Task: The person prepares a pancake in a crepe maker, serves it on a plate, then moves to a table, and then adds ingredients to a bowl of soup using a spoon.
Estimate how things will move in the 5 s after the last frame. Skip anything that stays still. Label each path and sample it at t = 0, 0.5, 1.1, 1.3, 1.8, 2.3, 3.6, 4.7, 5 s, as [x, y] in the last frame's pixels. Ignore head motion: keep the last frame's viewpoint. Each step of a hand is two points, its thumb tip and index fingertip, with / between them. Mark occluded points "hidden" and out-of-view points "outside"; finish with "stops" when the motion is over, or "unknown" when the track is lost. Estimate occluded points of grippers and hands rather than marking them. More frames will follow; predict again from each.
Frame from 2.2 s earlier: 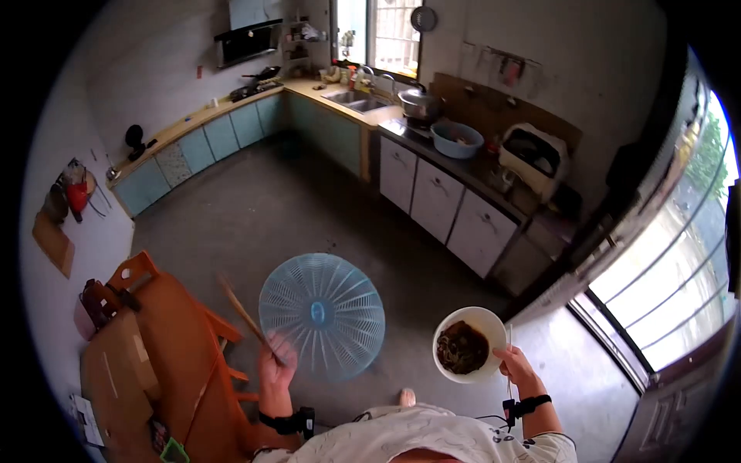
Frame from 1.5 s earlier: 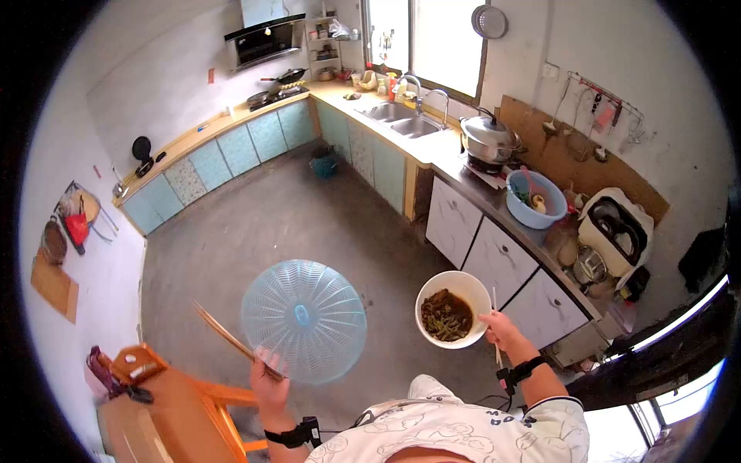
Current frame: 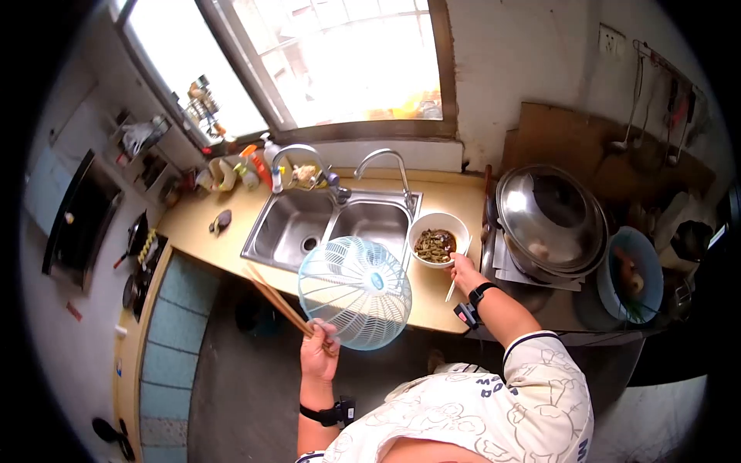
blue mesh food cover: [354, 293] [413, 220] [450, 200] [439, 203] stops
white bowl of cooked vegetables: [439, 241] [457, 211] [441, 214] [441, 214] [441, 214] [441, 214] hidden hidden hidden
long wooden chopsticks: [285, 307] [358, 203] [404, 189] [404, 207] [411, 216] [626, 417] hidden hidden outside
short white chopsticks: [456, 275] [465, 285] [476, 299] [484, 327] [544, 381] [596, 444] hidden hidden outside
steel mixing bowl: [676, 298] [676, 298] [676, 298] [676, 298] [676, 298] [676, 298] [674, 297] hidden outside
left hand: [316, 322]/[318, 321] [375, 228]/[380, 229] [421, 210]/[427, 211] [422, 216]/[429, 217] [432, 239]/[437, 237] [605, 416]/[599, 422] [662, 299]/[657, 301] unknown
right hand: [450, 251]/[449, 255] [457, 224]/[454, 232] [468, 301]/[468, 306] [477, 327]/[475, 331] [536, 379]/[534, 376] [599, 432]/[617, 420] unknown

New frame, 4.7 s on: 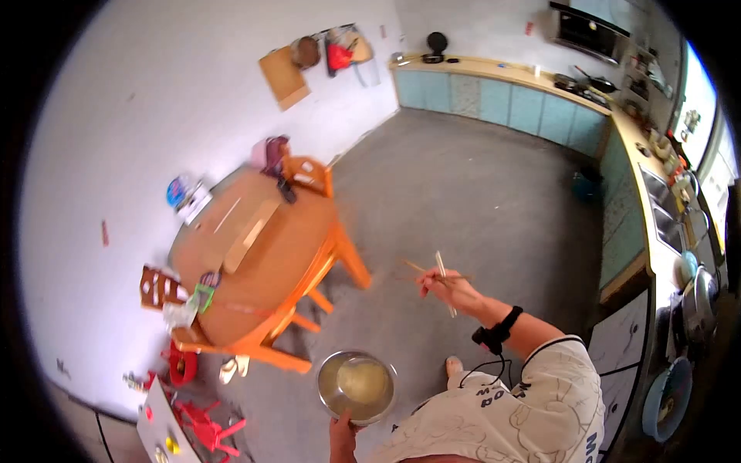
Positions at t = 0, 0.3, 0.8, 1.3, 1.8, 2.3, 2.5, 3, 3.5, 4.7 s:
long wooden chopsticks: [432, 275] [489, 228] [450, 188] [451, 151] [444, 113] [446, 83] [447, 79] [450, 63] [443, 57] hidden
short white chopsticks: [446, 284] [490, 228] [459, 188] [459, 150] [450, 112] [451, 83] [451, 79] [452, 63] [446, 57] [431, 62]
steel mixing bowl: [355, 387] [416, 276] [439, 183] [441, 147] [432, 112] [429, 92] [431, 85] [421, 76] [416, 67] [404, 68]
left hand: [345, 406]/[346, 401] [399, 296]/[402, 298] [423, 197]/[424, 204] [428, 157]/[429, 164] [422, 120]/[422, 127] [420, 99]/[421, 104] [422, 92]/[424, 97] [416, 82]/[417, 86] [411, 72]/[411, 76] [406, 71]/[406, 75]
right hand: [426, 276]/[419, 280] [478, 230]/[473, 222] [454, 192]/[450, 188] [453, 151]/[452, 151] [446, 113]/[444, 111] [445, 85]/[443, 81] [447, 80]/[445, 77] [449, 63]/[448, 61] [443, 57]/[442, 55] [428, 62]/[427, 62]

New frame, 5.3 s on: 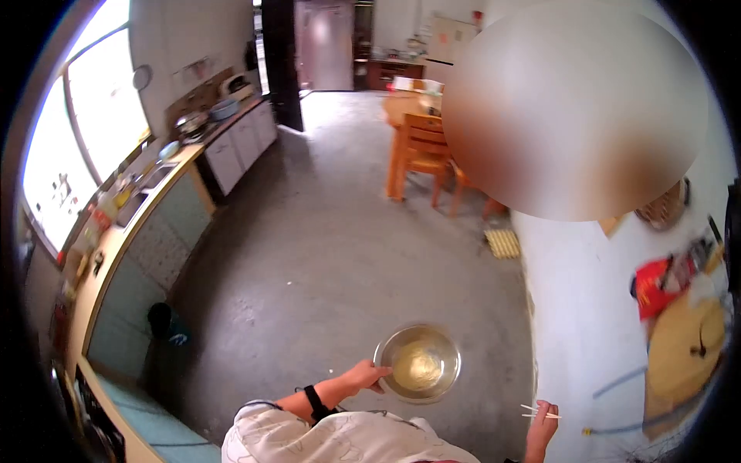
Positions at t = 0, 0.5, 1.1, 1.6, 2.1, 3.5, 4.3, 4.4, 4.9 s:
short white chopsticks: [540, 412] [414, 226] [323, 132] [344, 102] [350, 79] [399, 56] [416, 76] stops
steel mixing bowl: [418, 363] [307, 278] [259, 191] [288, 127] [313, 100] [366, 63] [376, 63] [376, 63] [369, 63]
left hand: [392, 365]/[390, 372] [293, 294]/[299, 300] [251, 201]/[255, 205] [282, 132]/[284, 136] [307, 98]/[308, 103] [361, 61]/[361, 64] [374, 60]/[375, 62] [374, 60]/[374, 62] [368, 61]/[368, 64]
right hand: [547, 402]/[540, 403] [412, 226]/[413, 227] [325, 140]/[327, 143] [345, 106]/[347, 110] [350, 82]/[351, 83] [399, 59]/[400, 59] [414, 82]/[416, 81] stops

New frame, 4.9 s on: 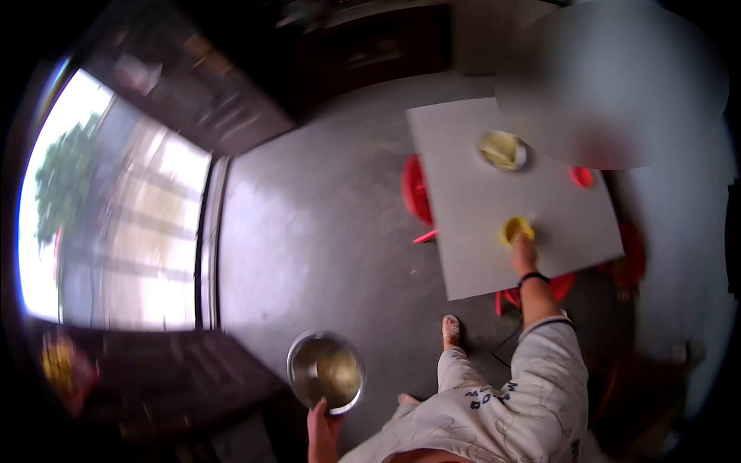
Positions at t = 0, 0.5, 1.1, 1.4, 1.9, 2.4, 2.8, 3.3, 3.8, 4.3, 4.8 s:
steel mixing bowl: [325, 373] [291, 461] outside outside outside outside outside outside hidden hidden hidden
left hand: [322, 397]/[326, 389] outside outside outside outside outside outside outside unknown
right hand: [518, 243]/[520, 226] [440, 312]/[440, 289] [276, 373]/[262, 363] [230, 446]/[221, 442] outside outside outside unknown

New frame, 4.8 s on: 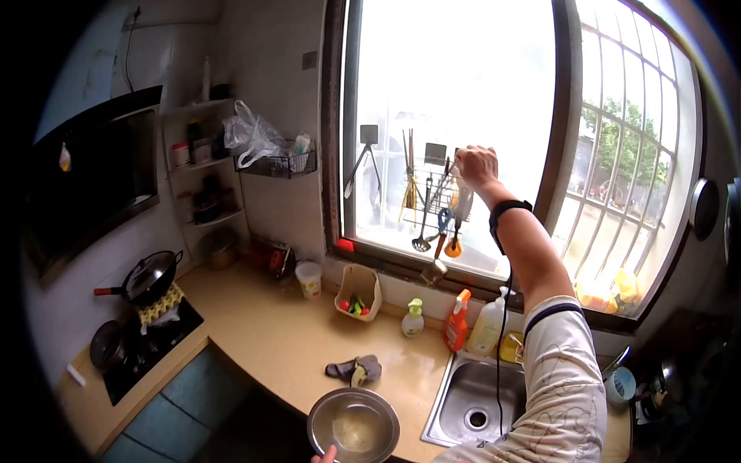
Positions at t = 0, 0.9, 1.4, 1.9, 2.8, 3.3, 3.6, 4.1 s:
steel mixing bowl: [353, 427] [335, 412] [433, 431] outside hidden hidden hidden hidden
metal spoon: [456, 174] [446, 163] [522, 438] hidden hidden hidden hidden hidden
left hand: [335, 445]/[334, 442] [320, 425]/[323, 431] [408, 434]/[404, 439] outside unknown
right hand: [460, 155]/[463, 158] [452, 126]/[457, 130] [536, 402]/[540, 407] unknown

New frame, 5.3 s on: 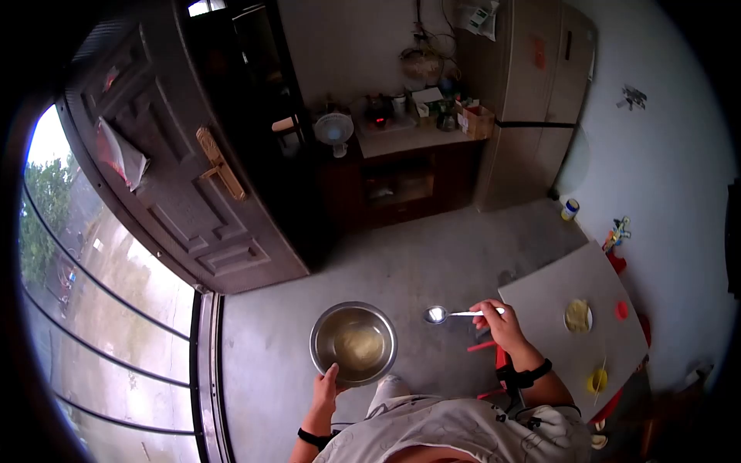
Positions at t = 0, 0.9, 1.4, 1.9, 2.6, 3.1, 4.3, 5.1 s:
steel mixing bowl: [353, 343] [389, 164] [383, 147] [372, 141] [373, 144] [374, 132] [367, 112] [369, 113]
metal spoon: [460, 314] [468, 140] [415, 108] [388, 103] [387, 109] [393, 93] [405, 88] [406, 88]
glass kettle with dark and orange lid: [376, 110] [376, 110] [376, 110] [376, 110] [373, 106] [377, 89] [387, 94] [389, 94]
left hand: [335, 362]/[341, 364] [377, 167]/[379, 177] [371, 149]/[373, 157] [365, 143]/[369, 149] [370, 145]/[375, 148] [367, 135]/[367, 140] [357, 116]/[359, 120] [359, 117]/[361, 120]
right hand: [484, 301]/[474, 308] [472, 128]/[467, 135] [412, 94]/[409, 100] [389, 89]/[386, 93] [388, 95]/[383, 100] [391, 76]/[387, 80] [395, 74]/[394, 82] [395, 75]/[394, 83]

